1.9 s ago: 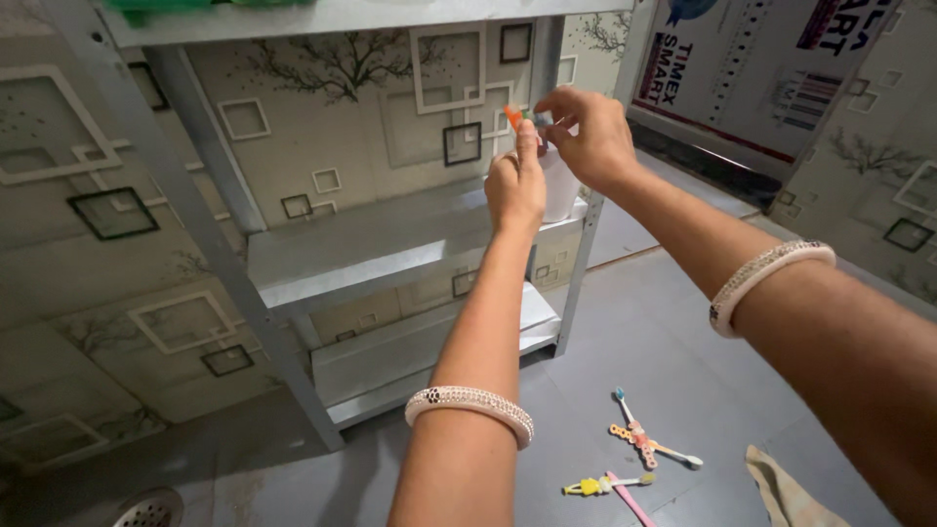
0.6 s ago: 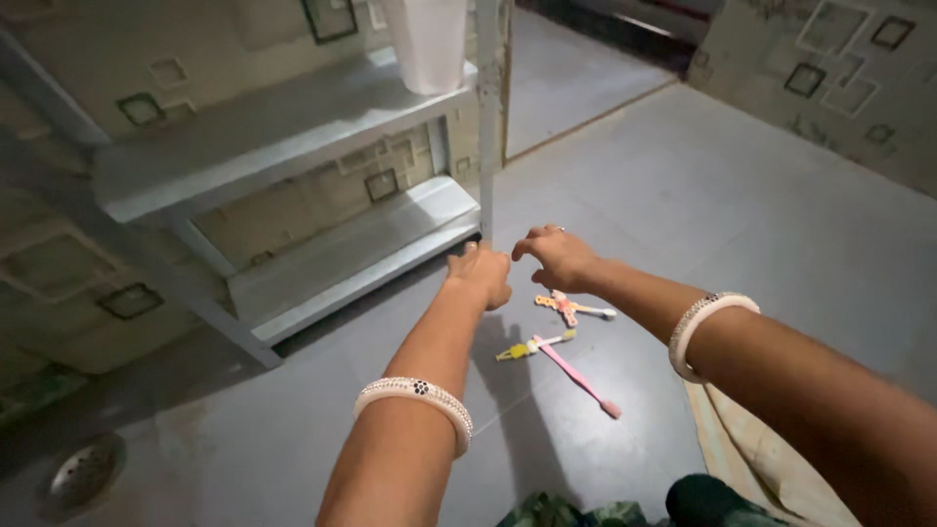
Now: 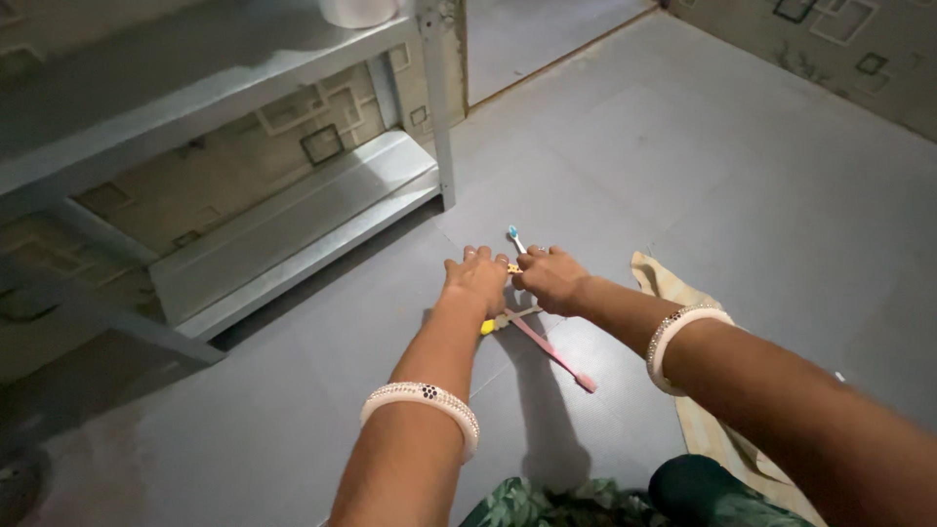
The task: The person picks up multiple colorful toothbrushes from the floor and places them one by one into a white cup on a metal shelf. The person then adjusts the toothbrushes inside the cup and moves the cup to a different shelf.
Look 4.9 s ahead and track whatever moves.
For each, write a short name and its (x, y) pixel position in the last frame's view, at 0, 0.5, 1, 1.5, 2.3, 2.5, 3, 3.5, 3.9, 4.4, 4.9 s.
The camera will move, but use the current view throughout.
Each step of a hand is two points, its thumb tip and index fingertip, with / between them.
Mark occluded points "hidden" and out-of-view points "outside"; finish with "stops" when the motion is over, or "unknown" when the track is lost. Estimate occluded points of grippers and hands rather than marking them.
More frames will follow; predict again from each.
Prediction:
yellow kids' toothbrush: (501, 321) (513, 309) (456, 248) (460, 192) outside outside outside outside outside outside outside
left hand: (496, 298)/(498, 267) (509, 301)/(508, 264) (488, 283)/(491, 250) (445, 204)/(455, 199) outside outside outside outside outside outside outside
right hand: (542, 297)/(524, 291) (531, 294)/(519, 283) (509, 255)/(514, 251) (469, 194)/(474, 205) outside outside outside outside outside outside outside

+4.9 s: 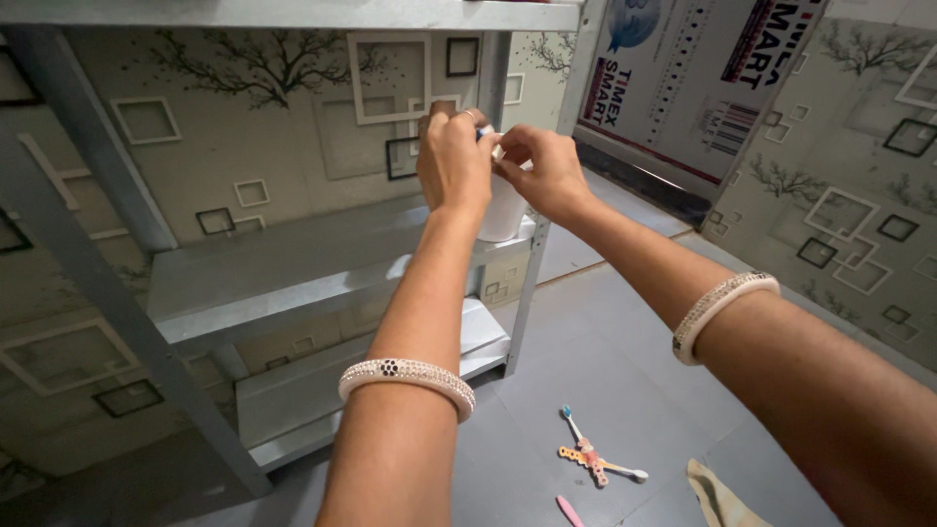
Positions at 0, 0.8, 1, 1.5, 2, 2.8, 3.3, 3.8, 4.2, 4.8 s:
long pink toothbrush: (570, 512) (570, 512) (570, 512) (570, 512) (570, 512) outside (605, 525) (603, 468) (601, 407) (595, 268)
left hand: (492, 137)/(481, 122) (520, 204)/(490, 153) (559, 287)/(549, 243) (565, 445)/(560, 393) (583, 489)/(585, 447) (563, 514)/(561, 469) (553, 488)/(547, 453) (565, 478)/(571, 457) (553, 407)/(565, 396) (558, 285)/(562, 269)
right hand: (497, 165)/(501, 148) (554, 219)/(559, 175) (592, 284)/(575, 258) (608, 417)/(588, 401) (621, 487)/(612, 475) (567, 516)/(565, 503) (555, 490)/(570, 481) (587, 484)/(590, 475) (584, 400)/(584, 395) (595, 258)/(586, 249)

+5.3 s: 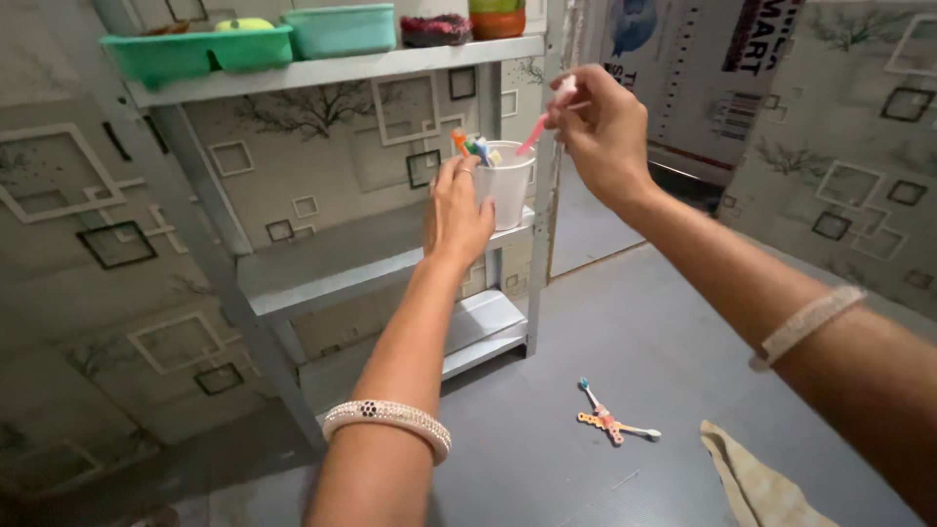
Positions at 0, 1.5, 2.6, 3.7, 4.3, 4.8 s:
long pink toothbrush: (545, 119) (495, 129) (493, 161) stops
left hand: (489, 200)/(475, 156) (507, 195)/(497, 164) (495, 209)/(481, 168) (556, 353)/(560, 326) (578, 391)/(580, 363) (575, 398)/(573, 367)
right hand: (561, 108)/(554, 89) (501, 108)/(492, 83) (502, 165)/(496, 138) (598, 333)/(572, 323) (612, 371)/(596, 368) (581, 382)/(578, 365)

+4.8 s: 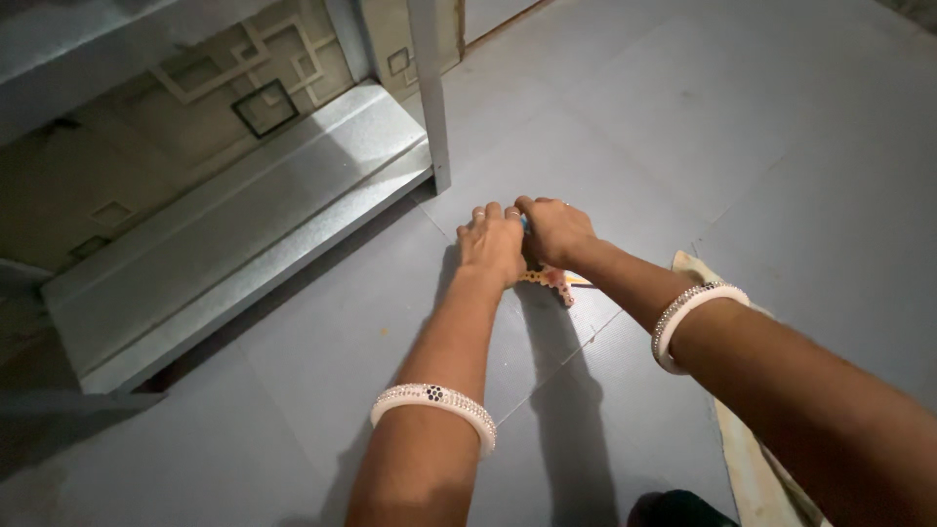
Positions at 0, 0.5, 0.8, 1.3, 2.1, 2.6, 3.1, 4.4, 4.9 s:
peach kids' toothbrush with blue bristles: (552, 271) (561, 268) (544, 247) (512, 183) outside outside outside hidden outside
left hand: (514, 261)/(509, 213) (507, 265)/(510, 218) (504, 250)/(506, 189) (450, 172)/(452, 88) outside outside outside outside outside
right hand: (522, 237)/(517, 209) (530, 234)/(518, 208) (510, 200)/(510, 172) (463, 95)/(464, 60) outside outside outside unknown

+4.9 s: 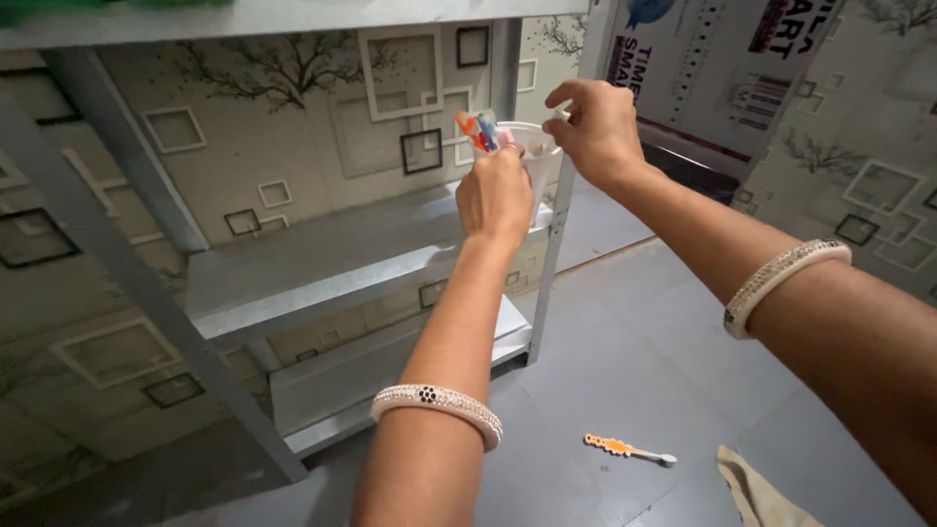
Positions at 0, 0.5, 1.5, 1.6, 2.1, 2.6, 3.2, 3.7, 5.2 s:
green and white toothbrush: (484, 124) (484, 124) (484, 124) (484, 124) (484, 124) (509, 118) (522, 135) stops
left hand: (517, 153)/(523, 158) (510, 152)/(518, 151) (530, 175)/(533, 156) (529, 180)/(536, 156) (526, 183)/(522, 147) (512, 188)/(507, 130) (536, 205)/(531, 146) (553, 255)/(553, 209) (606, 455)/(615, 423)
right hand: (550, 127)/(554, 103) (562, 136)/(533, 110) (559, 168)/(545, 117) (571, 175)/(555, 124) (554, 172)/(557, 139) (544, 152)/(533, 141) (574, 167)/(545, 130) (616, 248)/(580, 212) (669, 458)/(658, 449)

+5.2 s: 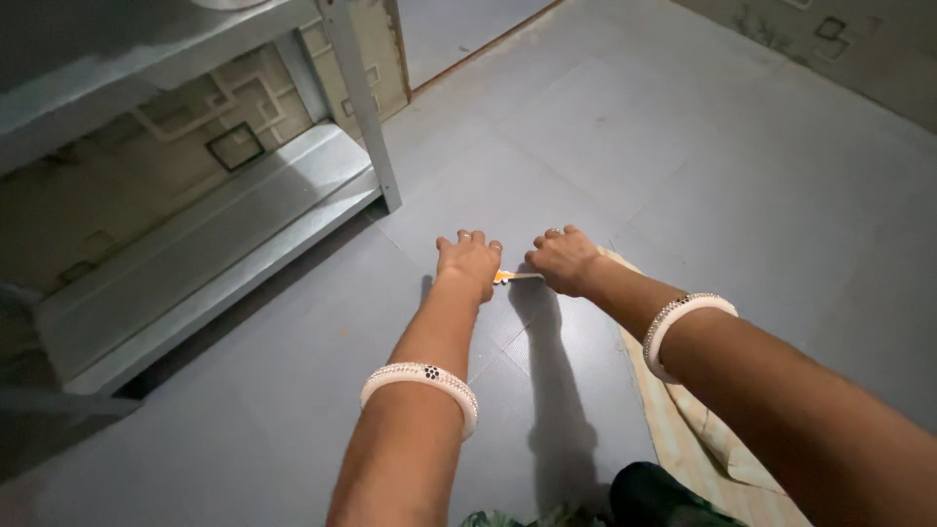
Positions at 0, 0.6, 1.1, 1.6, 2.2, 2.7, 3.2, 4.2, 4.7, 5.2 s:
white plastic cup: (227, 4) (227, 4) (227, 4) (227, 4) (227, 4) outside outside outside outside outside
orange and white kids' toothbrush: (509, 277) (514, 267) (451, 237) (344, 141) outside outside outside hidden hidden hidden
left hand: (479, 287)/(488, 250) (488, 280)/(493, 246) (427, 263)/(430, 219) (301, 229)/(286, 145) (152, 6)/outside outside outside outside outside outside
right hand: (546, 272)/(536, 266) (541, 264)/(536, 253) (466, 205)/(459, 202) (369, 62)/(334, 33) outside outside outside outside outside outside

